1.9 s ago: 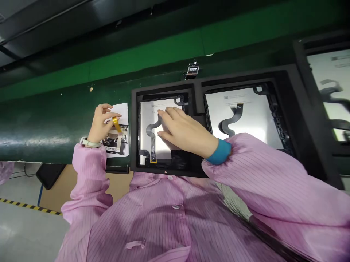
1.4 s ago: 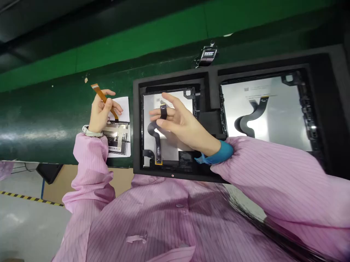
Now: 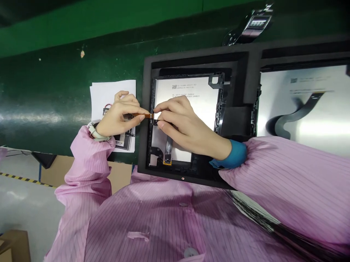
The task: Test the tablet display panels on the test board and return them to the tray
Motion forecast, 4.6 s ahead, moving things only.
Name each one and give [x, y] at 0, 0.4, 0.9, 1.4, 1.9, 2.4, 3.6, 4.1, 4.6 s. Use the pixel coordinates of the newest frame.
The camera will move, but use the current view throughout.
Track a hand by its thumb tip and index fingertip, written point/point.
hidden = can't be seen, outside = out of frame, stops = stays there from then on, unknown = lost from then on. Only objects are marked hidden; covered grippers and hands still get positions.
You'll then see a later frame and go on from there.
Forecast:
tablet display panel with black ribbon cable: [186, 122] [186, 122] [186, 122] [186, 122] [186, 122] [186, 122] [186, 121] [203, 118] [141, 133]
orange flex cable of the test board: [140, 116] [142, 118] [142, 120] [143, 121] [142, 121] [131, 120] [127, 112] [127, 112] hidden
left hand: [147, 118]/[147, 120] [149, 121]/[146, 124] [150, 121]/[147, 125] [155, 122]/[144, 127] [155, 122]/[149, 126] [131, 119]/[132, 117] [145, 163]/[153, 151] [160, 172]/[164, 153] [84, 128]/[106, 106]
right hand: [159, 122]/[161, 130] [158, 122]/[158, 130] [159, 121]/[159, 129] [158, 123]/[158, 129] [157, 125]/[157, 129] [164, 126]/[159, 120] [198, 146]/[215, 126] [227, 161]/[239, 131] [165, 202]/[141, 135]

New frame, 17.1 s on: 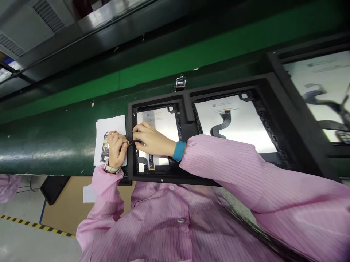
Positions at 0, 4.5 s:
tablet display panel with black ribbon cable: [158, 138] [113, 69]
left hand: [125, 142]/[127, 146] [109, 52]/[111, 57]
right hand: [136, 143]/[135, 144] [155, 114]/[156, 108]

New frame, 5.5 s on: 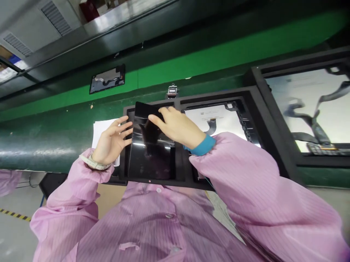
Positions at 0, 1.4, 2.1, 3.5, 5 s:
orange flex cable of the test board: hidden [110, 140] [108, 120] [124, 139] [125, 140]
left hand: [126, 128]/[129, 118] [108, 139]/[112, 132] [111, 116]/[114, 122] [128, 138]/[126, 143] [131, 139]/[127, 143]
right hand: [150, 117]/[158, 117] [167, 123]/[164, 110] [147, 131]/[143, 132] [128, 146]/[131, 140] [134, 141]/[136, 145]

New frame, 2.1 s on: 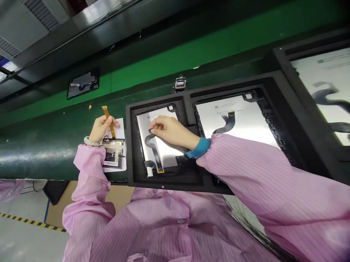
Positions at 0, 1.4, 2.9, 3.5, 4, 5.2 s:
orange flex cable of the test board: [109, 122] [128, 141] [130, 142] [130, 142] [131, 141] [120, 141]
left hand: [112, 117]/[116, 123] [133, 140]/[132, 146] [136, 141]/[133, 146] [137, 139]/[135, 145] [138, 140]/[135, 146] [102, 144]/[107, 140]
right hand: [153, 130]/[149, 132] [134, 150]/[137, 142] [140, 142]/[143, 147] [140, 142]/[143, 147] [140, 143]/[143, 146] [161, 143]/[158, 133]

